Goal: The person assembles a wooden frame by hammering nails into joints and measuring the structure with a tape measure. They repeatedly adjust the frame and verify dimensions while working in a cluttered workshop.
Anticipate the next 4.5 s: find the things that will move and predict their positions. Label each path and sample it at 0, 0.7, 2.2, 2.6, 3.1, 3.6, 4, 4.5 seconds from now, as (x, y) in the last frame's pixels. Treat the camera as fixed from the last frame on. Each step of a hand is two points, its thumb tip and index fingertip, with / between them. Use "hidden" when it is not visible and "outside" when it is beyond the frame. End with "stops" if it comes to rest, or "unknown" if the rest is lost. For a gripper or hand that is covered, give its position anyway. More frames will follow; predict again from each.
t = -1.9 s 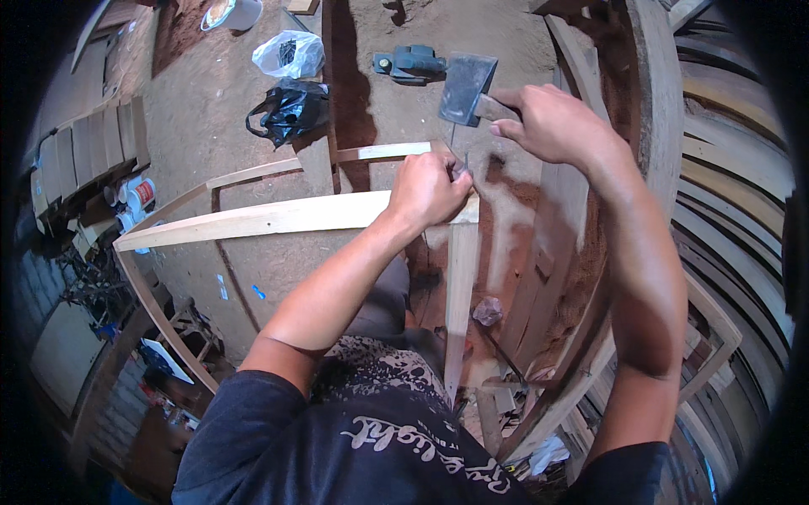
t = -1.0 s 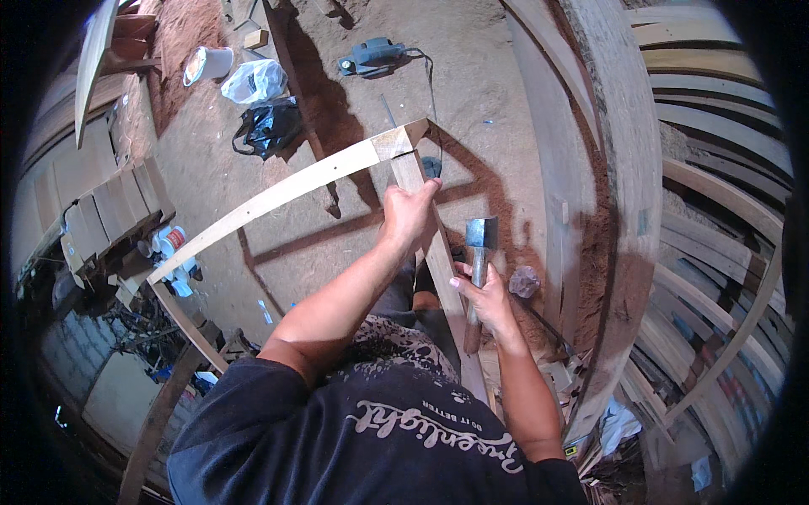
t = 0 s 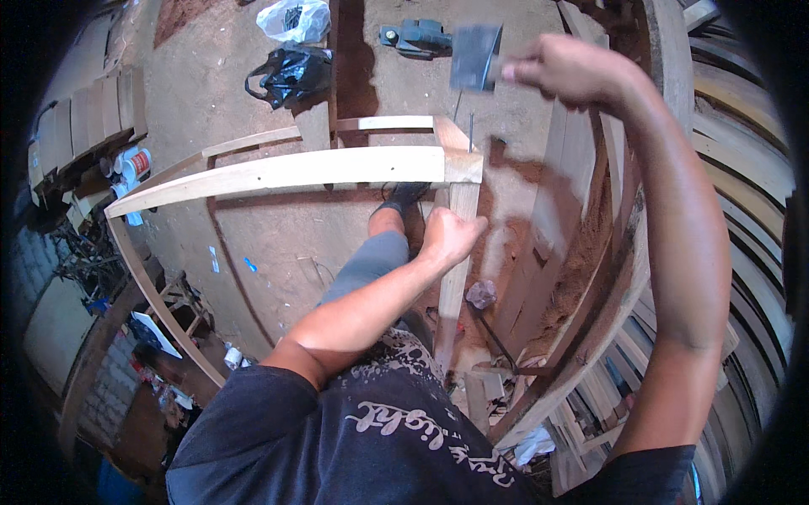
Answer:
hatchet with wooden handle: (490, 66) (493, 104) (493, 86) (514, 51) (493, 114) (503, 127) (498, 126) (491, 134)
left hand: (480, 220)/(465, 238) (481, 224)/(465, 243) (461, 186)/(463, 221) (472, 191)/(463, 229) (474, 192)/(461, 233) (477, 196)/(463, 235) (475, 195)/(461, 233) (476, 192)/(464, 228)
right hand: (513, 67)/(525, 72) (510, 105)/(528, 106) (506, 106)/(515, 104) (525, 85)/(542, 82) (519, 96)/(531, 89) (529, 119)/(544, 112) (523, 113)/(535, 107) (509, 119)/(531, 119)

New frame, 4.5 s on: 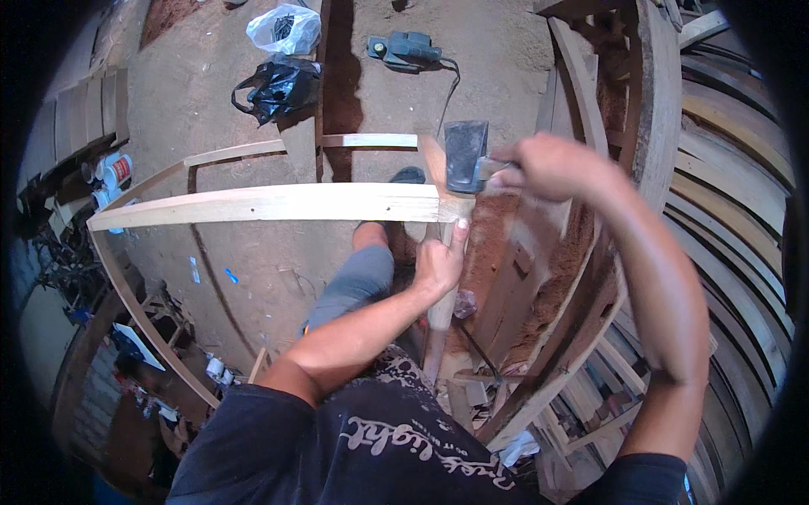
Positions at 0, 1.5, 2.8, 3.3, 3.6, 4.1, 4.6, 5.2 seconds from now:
hatchet with wooden handle: (480, 164) (498, 89) (427, 411) (388, 428) (356, 420) (320, 394) (307, 393) (278, 358)
large pale wooden frame: (453, 227) (447, 221) (397, 352) (430, 355) stops
left hand: (463, 217)/(451, 249) (459, 203)/(455, 239) (363, 232)/(362, 219) (387, 333)/(390, 317) (369, 392)/(377, 378) (401, 443)/(404, 436) (525, 383)/(529, 376) (575, 337)/(580, 323)
right hand: (499, 152)/(518, 147) (506, 116)/(511, 100) (410, 423)/(415, 412) (370, 435)/(369, 425) (334, 426)/(333, 415) (308, 397)/(308, 391) (314, 388)/(313, 382) (271, 356)/(274, 351)

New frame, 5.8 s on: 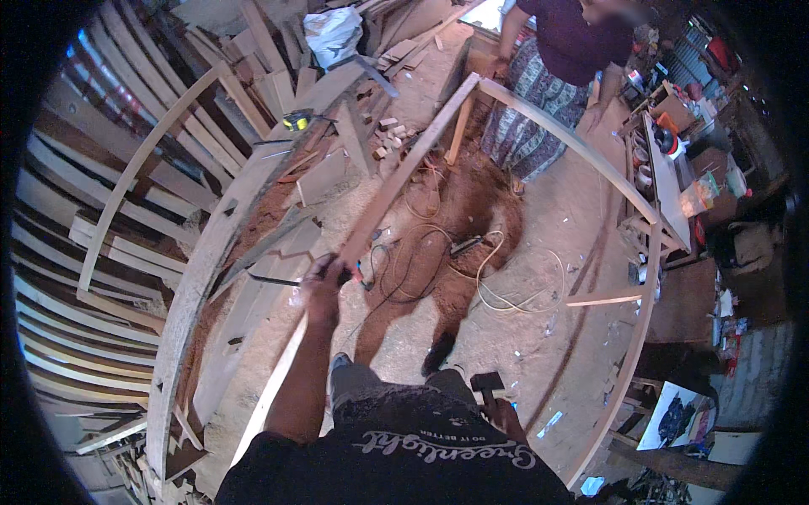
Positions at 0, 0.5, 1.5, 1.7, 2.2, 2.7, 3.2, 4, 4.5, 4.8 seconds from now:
hatchet with wooden handle: (489, 395) (530, 287) (535, 111) (535, 102) (491, 85) (486, 88) (485, 88) (490, 65) (473, 59) (449, 55)
large pale wooden frame: (363, 234) (363, 234) (363, 234) (363, 234) (477, 83) (478, 87) (478, 89) (474, 75) stops
left hand: (336, 261)/(337, 257) (455, 193)/(452, 190) (464, 80)/(463, 82) (459, 73)/(458, 74) (474, 85)/(461, 89) (477, 88)/(464, 95) (476, 90)/(466, 98) (452, 77)/(455, 82) (461, 80)/(461, 87) (465, 83)/(464, 88)
right hand: (478, 409)/(492, 408) (522, 304)/(530, 303) (535, 119)/(539, 121) (535, 107)/(537, 109) (495, 89)/(492, 92) (489, 91)/(484, 94) (489, 92)/(485, 95) (495, 70)/(490, 72) (480, 58)/(481, 62) (457, 52)/(451, 53)

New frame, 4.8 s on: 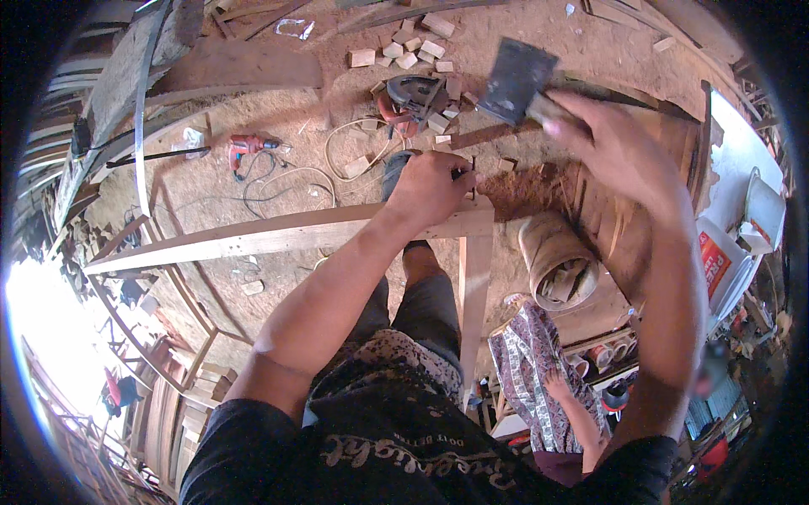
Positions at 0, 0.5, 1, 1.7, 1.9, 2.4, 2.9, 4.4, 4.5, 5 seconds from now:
hatchet with wooden handle: (536, 101) (490, 133) (533, 199) (502, 221) (499, 218) (495, 217) (492, 209) (502, 206) (503, 206) (516, 199)
large pale wooden frame: (470, 221) (470, 221) (483, 219) stops
left hand: (474, 176)/(467, 174) (480, 182)/(465, 181) (476, 221)/(463, 190) (455, 236)/(444, 184) (453, 233)/(441, 183) (451, 230)/(444, 191) (456, 229)/(445, 191) (467, 231)/(454, 184) (461, 230)/(454, 183) (473, 239)/(451, 182)
right hand: (551, 130)/(560, 100) (520, 145)/(523, 130) (509, 231)/(521, 205) (476, 253)/(489, 223) (473, 253)/(485, 219) (467, 248)/(482, 221) (463, 243)/(484, 212) (471, 239)/(487, 210) (471, 237)/(488, 208) (484, 234)/(503, 204)

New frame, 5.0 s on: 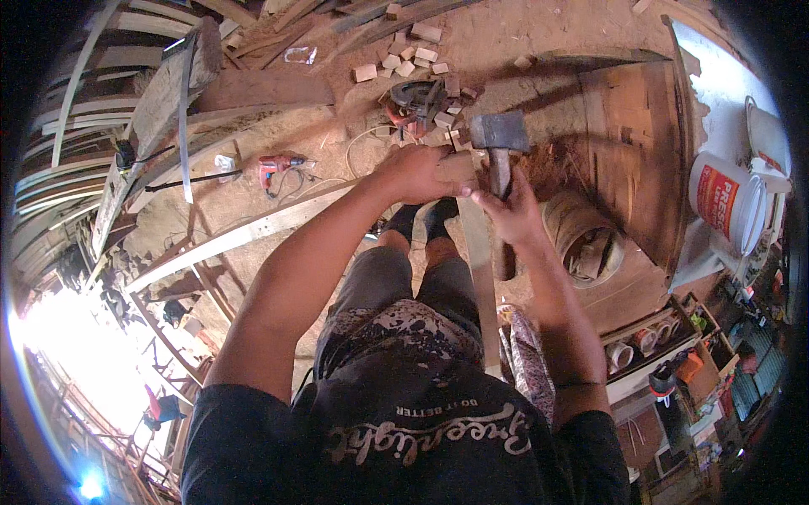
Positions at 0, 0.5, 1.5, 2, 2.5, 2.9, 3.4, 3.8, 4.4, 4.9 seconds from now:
hatchet with wooden handle: (499, 157) (431, 64) (467, 90) (500, 167) (486, 165) (504, 171) (504, 196) (508, 196) (446, 84) (468, 103)
left hand: (465, 198)/(443, 156) (465, 192)/(427, 137) (465, 193)/(428, 143) (457, 193)/(419, 150) (447, 192)/(406, 161) (453, 190)/(411, 159) (449, 188)/(412, 157) (457, 189)/(416, 163) (464, 191)/(429, 158) (466, 187)/(424, 162)
right hand: (475, 191)/(490, 165) (458, 78)/(448, 64) (481, 111)/(497, 103) (477, 201)/(485, 178) (467, 202)/(485, 173) (488, 202)/(505, 182) (506, 216)/(517, 203) (506, 220)/(519, 208) (467, 98)/(470, 84) (482, 80)/(489, 72)

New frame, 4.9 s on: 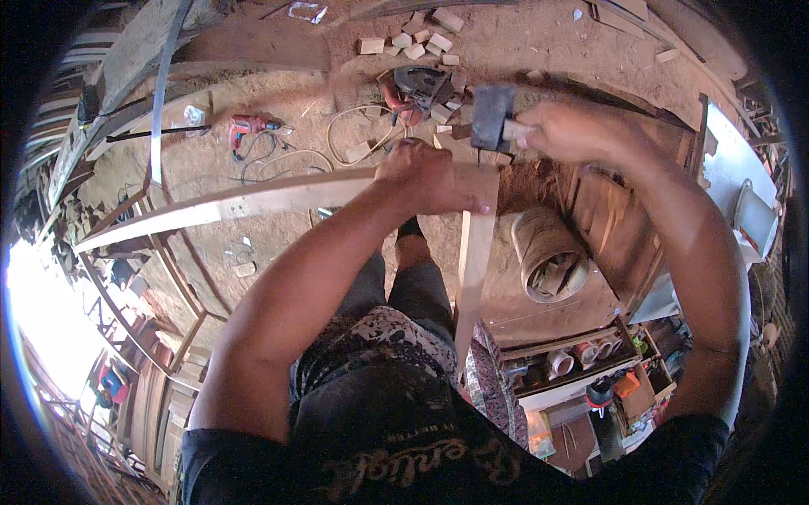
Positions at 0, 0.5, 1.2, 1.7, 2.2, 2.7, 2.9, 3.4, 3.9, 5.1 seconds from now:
hatchet with wooden handle: (507, 126) (502, 131) (634, 75) (649, 67) (640, 68) (634, 80) (514, 116) (558, 126) (502, 285) (583, 203)
left hand: (480, 212)/(434, 169) (479, 213)/(435, 170) (480, 211)/(435, 170) (479, 209)/(433, 167) (481, 210)/(441, 170) (478, 209)/(443, 173) (480, 214)/(443, 173) (476, 209)/(431, 176) (425, 124)/(424, 119) (483, 146)/(467, 152)
right hand: (533, 110)/(538, 101) (526, 116)/(532, 103) (548, 28)/(545, 25) (562, 32)/(564, 34) (562, 15)/(569, 14) (563, 31)/(569, 31) (534, 114)/(534, 88) (555, 160)/(568, 150) (498, 289)/(487, 291) (579, 242)/(587, 219)

